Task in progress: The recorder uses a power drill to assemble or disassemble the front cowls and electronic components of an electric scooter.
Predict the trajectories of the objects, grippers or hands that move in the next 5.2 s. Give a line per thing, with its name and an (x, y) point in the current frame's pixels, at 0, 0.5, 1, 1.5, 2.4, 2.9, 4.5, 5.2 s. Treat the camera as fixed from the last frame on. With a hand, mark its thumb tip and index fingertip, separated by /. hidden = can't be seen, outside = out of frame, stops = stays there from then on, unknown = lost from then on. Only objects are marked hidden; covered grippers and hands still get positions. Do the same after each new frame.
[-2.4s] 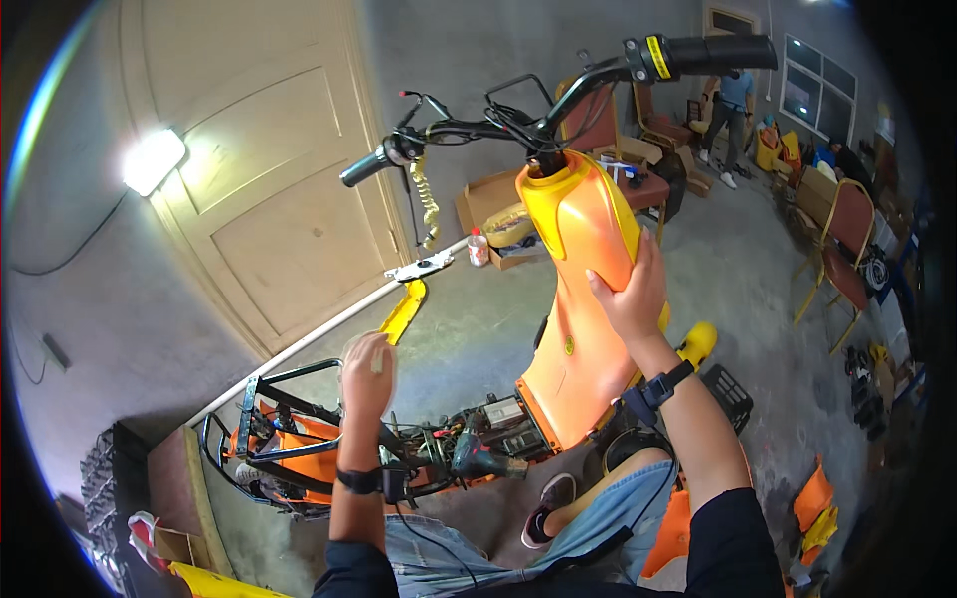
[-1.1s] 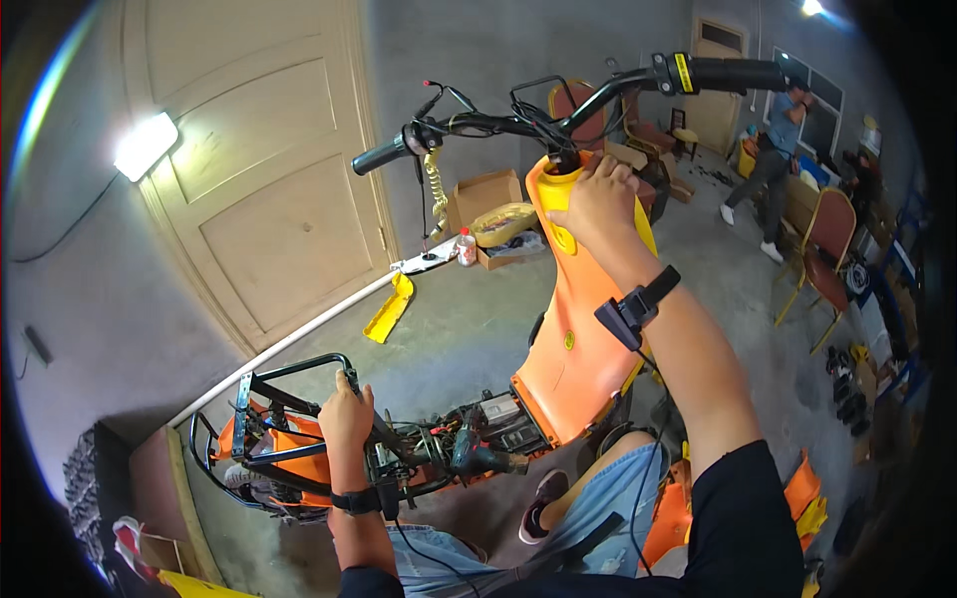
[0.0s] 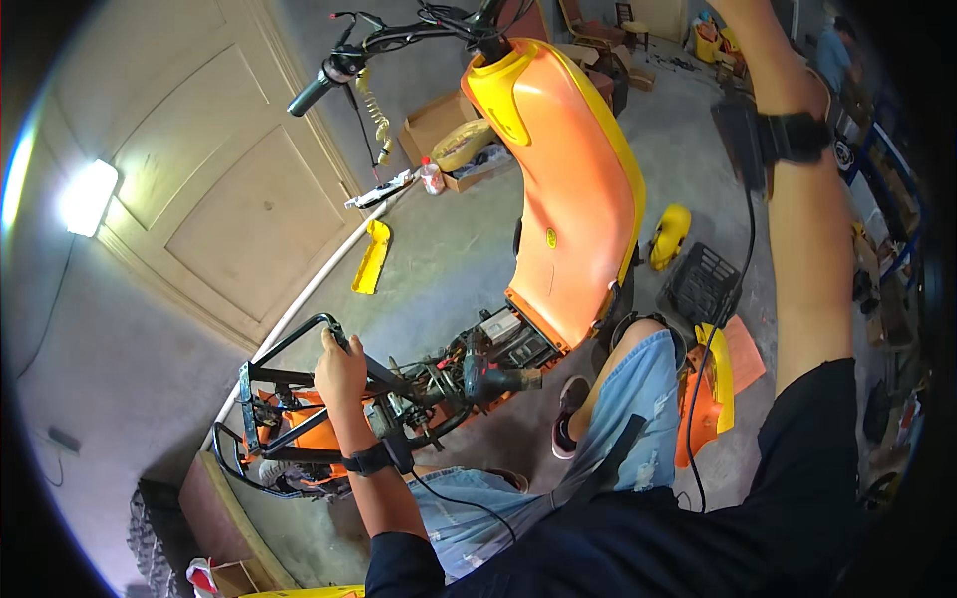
black scooter handlebar: (481, 25) (464, 12) (447, 6) (467, 19) (475, 25) stops
white headlight unit with cable: (381, 190) (381, 190) (381, 190) (381, 190) (381, 190) (381, 190) (311, 206) (362, 247)
left hand: (352, 338)/(322, 330) (350, 338)/(323, 331) (354, 338)/(329, 332) (355, 339)/(329, 333) (352, 341)/(326, 334) (352, 341)/(326, 332) (271, 141)/(278, 152) (247, 153)/(266, 151)
right hand: outside outside outside outside outside (551, 112)/(541, 78) stops

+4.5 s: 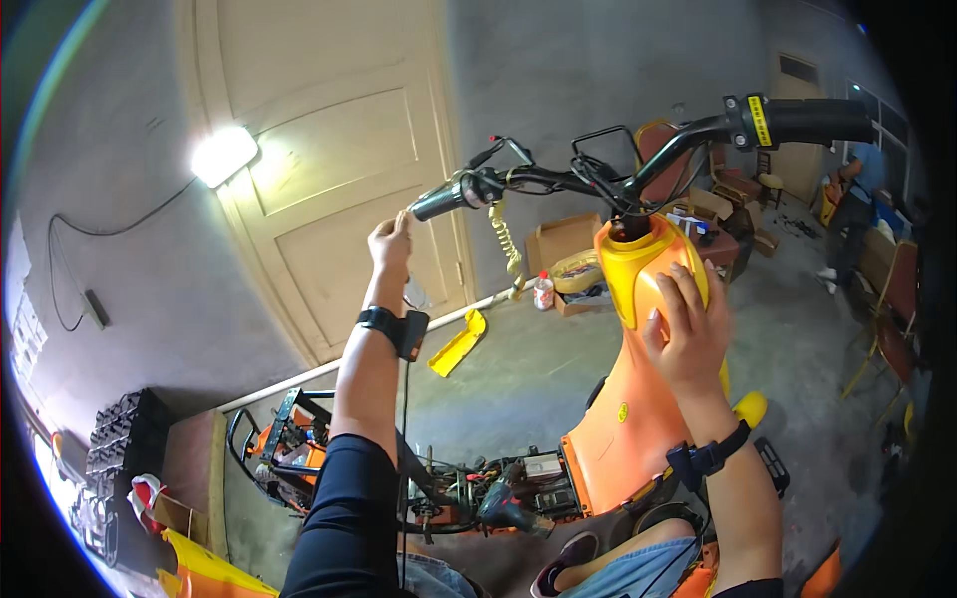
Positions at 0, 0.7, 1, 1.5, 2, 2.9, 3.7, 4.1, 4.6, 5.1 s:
white headlight unit with cable: (417, 293) (399, 480) outside outside outside (557, 523) outside (390, 477) (436, 446) (447, 458)
orange plastic cowl panel: outside outside outside outside outside (707, 590) (532, 436) (500, 403) (512, 449) (502, 426)
left hand: (403, 211)/(407, 224) (364, 256)/(381, 264) (473, 427)/(490, 435) (547, 553)/(570, 523) (507, 540)/(549, 505) (443, 503)/(458, 483) (451, 467)/(479, 456) (450, 441)/(448, 427) (450, 463)/(461, 449) (473, 462)/(488, 453)
right hand: (663, 313)/(668, 276) (661, 310)/(669, 273) (547, 491)/(527, 461) (608, 564)/(642, 510) (734, 545)/(735, 526) outside/(706, 596) (524, 505)/(526, 492) (521, 458)/(505, 448) (521, 470)/(502, 456) (526, 452)/(516, 448)

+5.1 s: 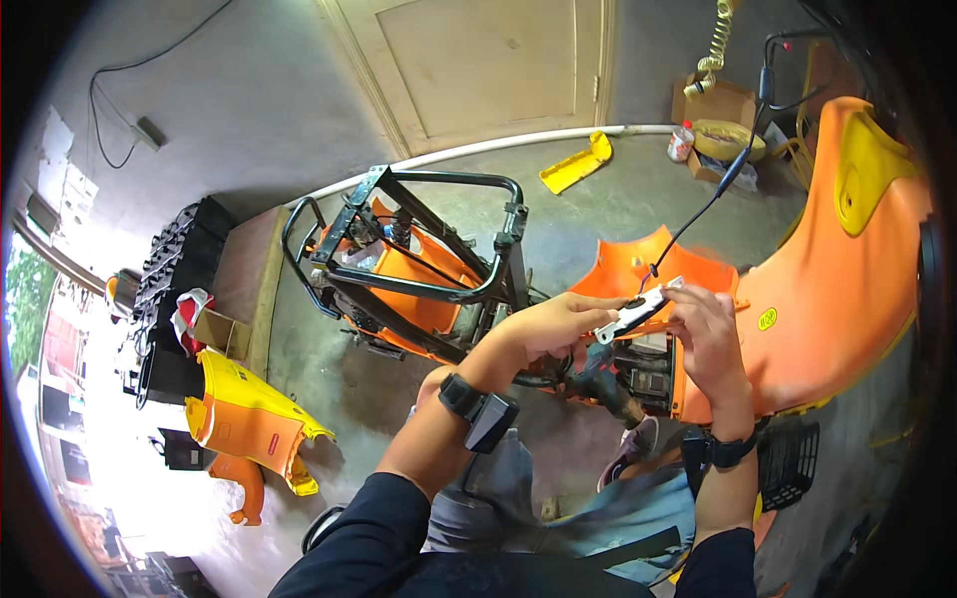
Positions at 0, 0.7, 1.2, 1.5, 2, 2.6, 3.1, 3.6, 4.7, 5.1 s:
white headlight unit with cable: (639, 311) (598, 299) (612, 290) (655, 250) (620, 266) (673, 264) (612, 283) (604, 290) (610, 280) (611, 282)
orange plastic cowl panel: (655, 277) (674, 299) (685, 279) (698, 231) (641, 222) (646, 236) (646, 238) (647, 245) (669, 250) (672, 252)
left hand: (611, 314)/(624, 305) (581, 285)/(578, 304) (585, 268)/(594, 278) (601, 259)/(566, 236) (631, 286)/(604, 241) (629, 289)/(595, 229) (594, 278)/(590, 238) (571, 274)/(605, 265) (593, 289)/(619, 278) (592, 289)/(639, 301)
right hand: (677, 322)/(672, 314) (645, 319)/(638, 278) (650, 315)/(652, 296) (664, 288)/(684, 271) (617, 322)/(624, 294) (669, 305)/(677, 301) (615, 327)/(623, 308) (607, 337)/(624, 313) (619, 333)/(623, 286) (618, 335)/(620, 291)

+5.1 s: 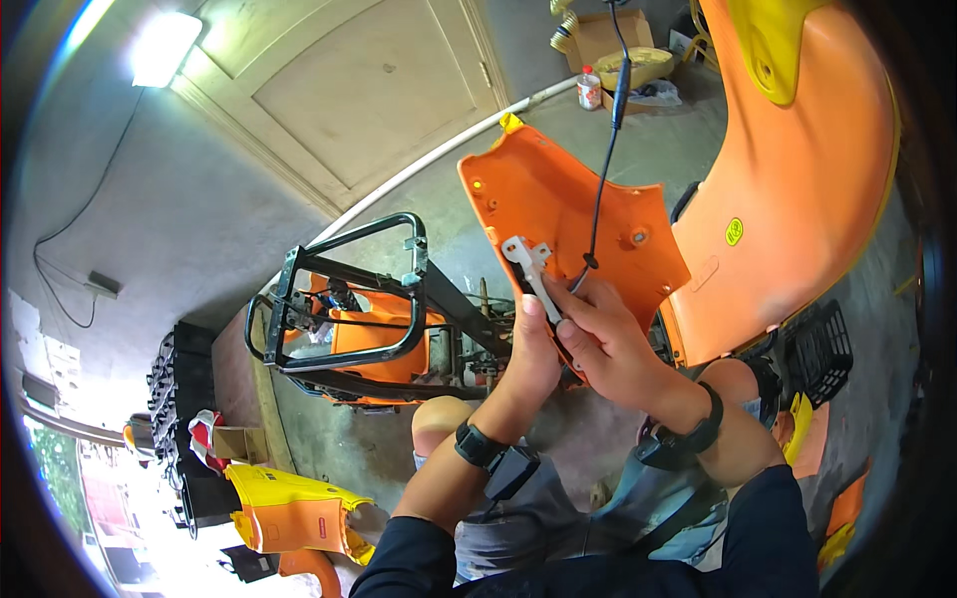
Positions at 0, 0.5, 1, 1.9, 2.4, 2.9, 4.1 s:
orange plastic cowl panel: (573, 227) (576, 236) (575, 236) (575, 240) (581, 244) (568, 249) (560, 248)
left hand: (511, 297)/(578, 280) (501, 289)/(571, 269) (514, 288)/(564, 261) (524, 276)/(557, 259) (552, 285)/(541, 244) (547, 299)/(531, 255) (544, 305)/(534, 262)
right hand: (561, 329)/(546, 284) (563, 323)/(545, 276) (558, 318)/(543, 270) (558, 319)/(541, 276) (563, 326)/(549, 287) (555, 332)/(540, 294) (546, 358)/(548, 285)

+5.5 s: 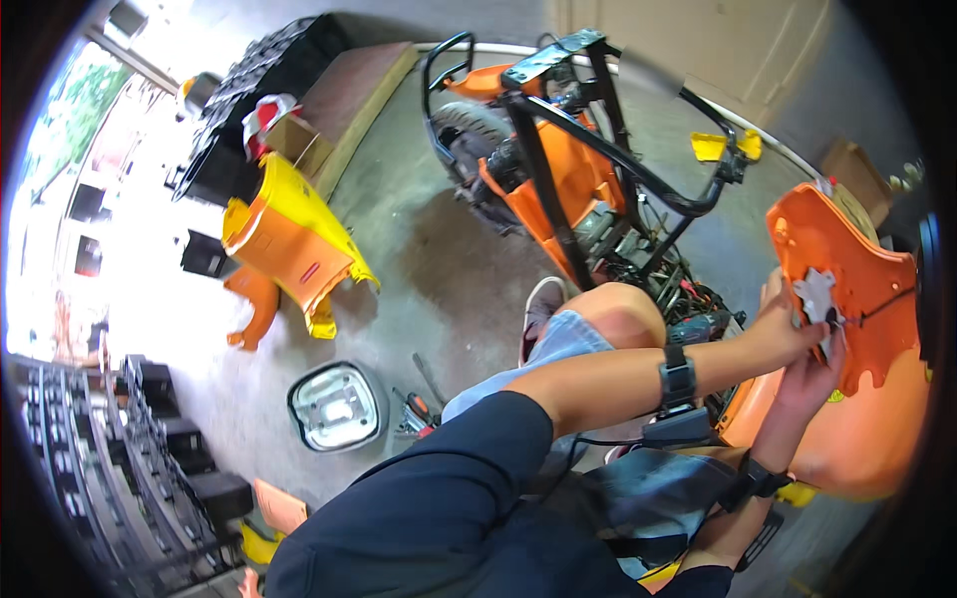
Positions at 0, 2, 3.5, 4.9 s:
white headlight unit with cable: (818, 306) (764, 284) (754, 273) (743, 283)
orange plastic cowl panel: (845, 284) (797, 259) (779, 281) (762, 284)
left hand: (814, 332)/(807, 276) (757, 239)/(757, 232) (763, 247)/(775, 244) (764, 243)/(780, 257)
right hand: (836, 332)/(827, 309) (687, 508)/(689, 509) (635, 470)/(639, 475) (646, 486)/(647, 489)

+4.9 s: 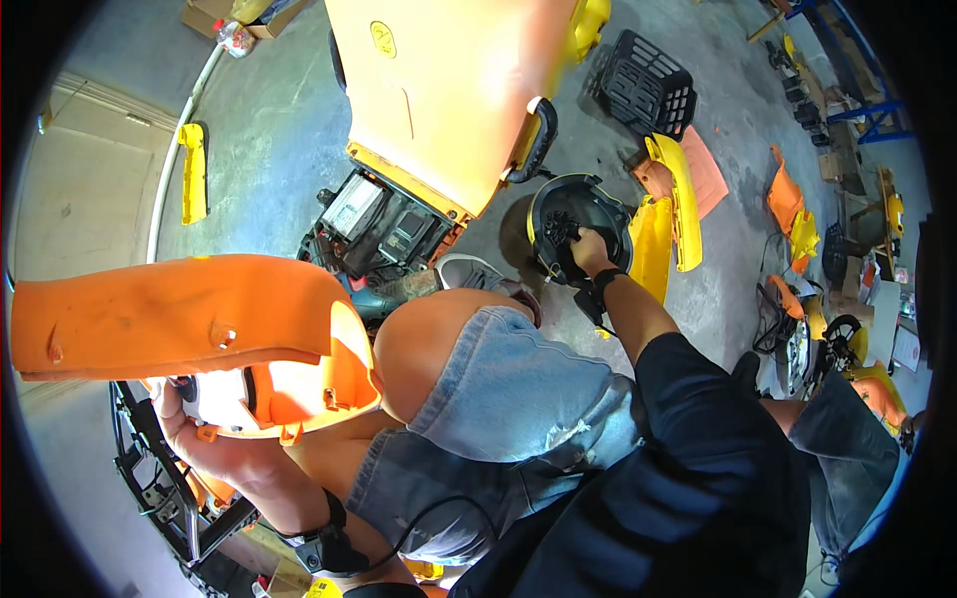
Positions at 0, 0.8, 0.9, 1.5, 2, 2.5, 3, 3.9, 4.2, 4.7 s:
white headlight unit with cable: (214, 398) (216, 388) (213, 376) (230, 315) (222, 314) (213, 347) (216, 356) (219, 344) (225, 344) (199, 365)
orange plastic cowl panel: (209, 341) (219, 337) (220, 327) (225, 256) (214, 253) (206, 283) (214, 306) (219, 284) (222, 288) (209, 315)
left hand: (166, 389)/(165, 354) (168, 387)/(170, 348) (168, 382)/(169, 340) (183, 330)/(179, 292) (164, 340)/(171, 287) (159, 366)/(159, 323) (167, 361)/(164, 329) (173, 344)/(171, 321) (178, 347)/(175, 317) (158, 373)/(164, 331)
right hand: (570, 240)/(575, 235) (568, 242)/(573, 243) (564, 245)/(571, 246) (570, 242)/(571, 245) (595, 244)/(593, 243) (577, 243)/(570, 244) (574, 238)/(575, 233) (584, 232)/(585, 242) (591, 231)/(589, 233) (587, 240)/(583, 244)

